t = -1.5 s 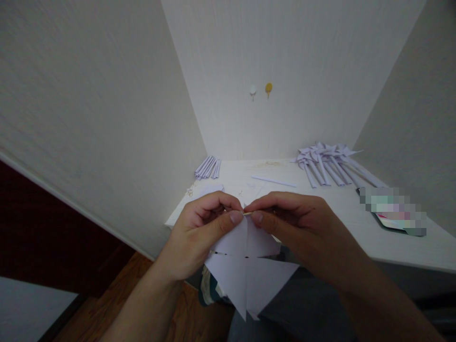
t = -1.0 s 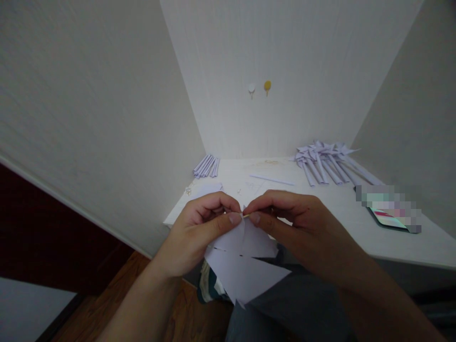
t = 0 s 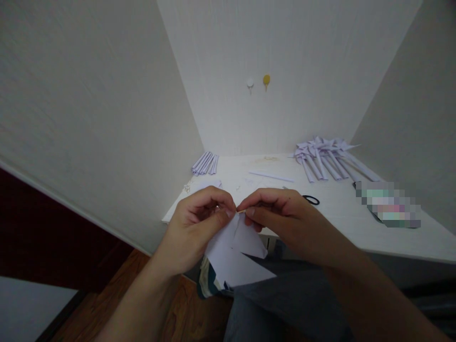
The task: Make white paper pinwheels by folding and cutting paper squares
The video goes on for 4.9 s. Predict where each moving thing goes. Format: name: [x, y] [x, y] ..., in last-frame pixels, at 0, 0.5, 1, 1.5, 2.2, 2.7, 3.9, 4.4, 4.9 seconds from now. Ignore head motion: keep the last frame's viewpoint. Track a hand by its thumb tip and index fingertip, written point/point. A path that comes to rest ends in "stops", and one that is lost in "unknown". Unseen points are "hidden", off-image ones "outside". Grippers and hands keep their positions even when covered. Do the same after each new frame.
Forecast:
white paper pinwheel head: [235, 251] [234, 248] [235, 246] [231, 248] [242, 242] [263, 211] [270, 188] [269, 184] [270, 184]
wooden toothpick: [242, 212] [241, 210] [238, 211] [237, 209] [245, 208] [269, 191] hidden hidden hidden
left hand: [235, 210]/[235, 212] [238, 207]/[237, 208] [231, 210]/[233, 210] [231, 209]/[230, 209] [243, 210]/[242, 209] [267, 191]/[270, 192] [274, 178]/[274, 178] [265, 174]/[261, 169] [268, 173]/[268, 173]
right hand: [248, 212]/[238, 215] [245, 212]/[245, 213] [241, 215]/[244, 213] [242, 210]/[242, 215] [247, 206]/[248, 215] [270, 190]/[272, 196] [273, 177]/[274, 177] [277, 171]/[280, 170] [276, 172]/[277, 172]

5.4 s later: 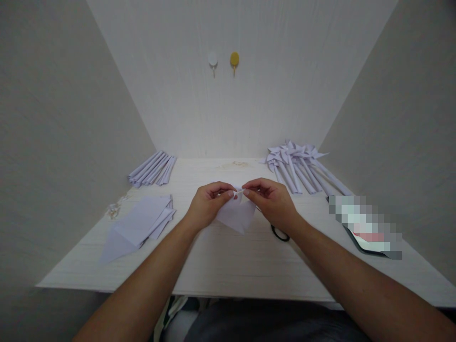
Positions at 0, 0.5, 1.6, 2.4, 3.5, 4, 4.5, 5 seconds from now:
left hand: [236, 194]/[236, 193] [237, 194]/[236, 197] [238, 196]/[236, 196] [235, 200]/[233, 198] [231, 202]/[235, 201] [233, 204]/[237, 201] [236, 202]/[239, 202] [226, 193]/[221, 174]
right hand: [243, 192]/[242, 190] [243, 193]/[242, 192] [242, 197]/[243, 194] [242, 199]/[242, 197] [241, 202]/[241, 199] [236, 203]/[240, 201] [235, 203]/[242, 200] [243, 198]/[240, 193]

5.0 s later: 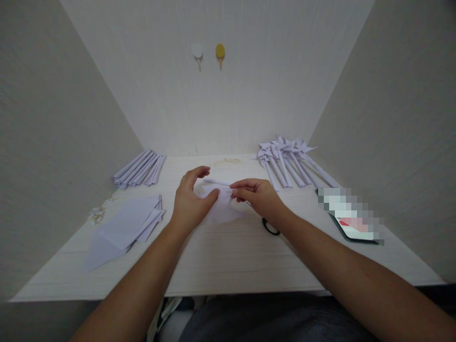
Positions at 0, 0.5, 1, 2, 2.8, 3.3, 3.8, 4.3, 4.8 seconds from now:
left hand: [216, 190]/[210, 171] [212, 186]/[210, 184] [224, 192]/[224, 192] [226, 192]/[224, 195] [225, 192]/[225, 198] [227, 196]/[225, 193] [225, 197]/[222, 195] [223, 200]/[222, 197] [220, 200]/[222, 200]

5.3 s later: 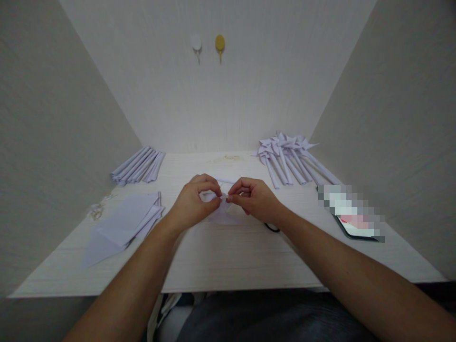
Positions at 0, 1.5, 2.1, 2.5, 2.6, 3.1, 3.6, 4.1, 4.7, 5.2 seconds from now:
white paper pinwheel head: [224, 209] [225, 185] [225, 190] [226, 192] [226, 192] [227, 193] [227, 195] [228, 200] [228, 206] [230, 216]
left hand: [219, 198]/[223, 198] [217, 186]/[215, 189] [223, 191]/[225, 190] [223, 192]/[228, 192] [224, 192]/[230, 191] [219, 191]/[231, 189] [225, 190]/[229, 192] [225, 191]/[227, 197] [226, 199]/[216, 197] [227, 212]/[227, 201]
right hand: [226, 199]/[231, 196] [238, 184]/[238, 180] [232, 192]/[231, 187] [233, 191]/[233, 188] [233, 191]/[233, 188] [235, 190]/[235, 187] [234, 190]/[235, 187] [233, 194]/[234, 189] [234, 200]/[233, 196] [236, 211]/[234, 207]

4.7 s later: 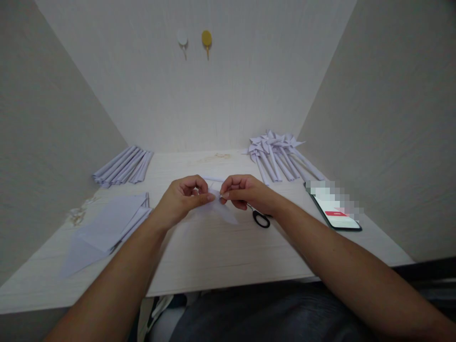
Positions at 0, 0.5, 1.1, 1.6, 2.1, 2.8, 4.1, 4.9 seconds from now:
white paper pinwheel head: [217, 204] [220, 214] [218, 205] [218, 207] [218, 204] [221, 203] [219, 199] [221, 194]
left hand: [215, 197]/[206, 195] [216, 210]/[216, 199] [217, 201]/[209, 198] [217, 202]/[216, 203] [217, 197]/[212, 198] [217, 197]/[215, 196] [217, 195]/[213, 192] [216, 194]/[216, 193]
right hand: [223, 198]/[222, 194] [226, 208]/[223, 204] [225, 203]/[224, 200] [224, 204]/[224, 201] [224, 201]/[224, 197] [223, 200]/[223, 196] [223, 197]/[223, 192] [223, 196]/[222, 191]

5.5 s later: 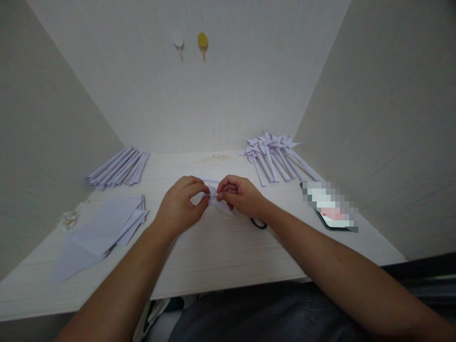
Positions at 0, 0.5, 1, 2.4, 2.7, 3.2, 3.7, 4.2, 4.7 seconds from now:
white paper pinwheel head: [215, 199] [215, 198] [214, 195] [218, 188] [218, 190] [220, 189] [217, 187] [221, 188] [221, 184]
left hand: [208, 195]/[210, 195] [208, 196]/[210, 196] [210, 194]/[214, 194] [221, 193]/[227, 190] [220, 193]/[228, 192] [216, 191]/[219, 187] [211, 189]/[212, 184] [219, 201]/[223, 188] [220, 189]/[226, 189]
right hand: [220, 197]/[219, 193] [219, 196]/[219, 193] [216, 197]/[218, 192] [224, 192]/[226, 190] [223, 195]/[230, 189] [223, 192]/[228, 184] [221, 188]/[228, 182] [227, 188]/[235, 180] [226, 190]/[233, 182]

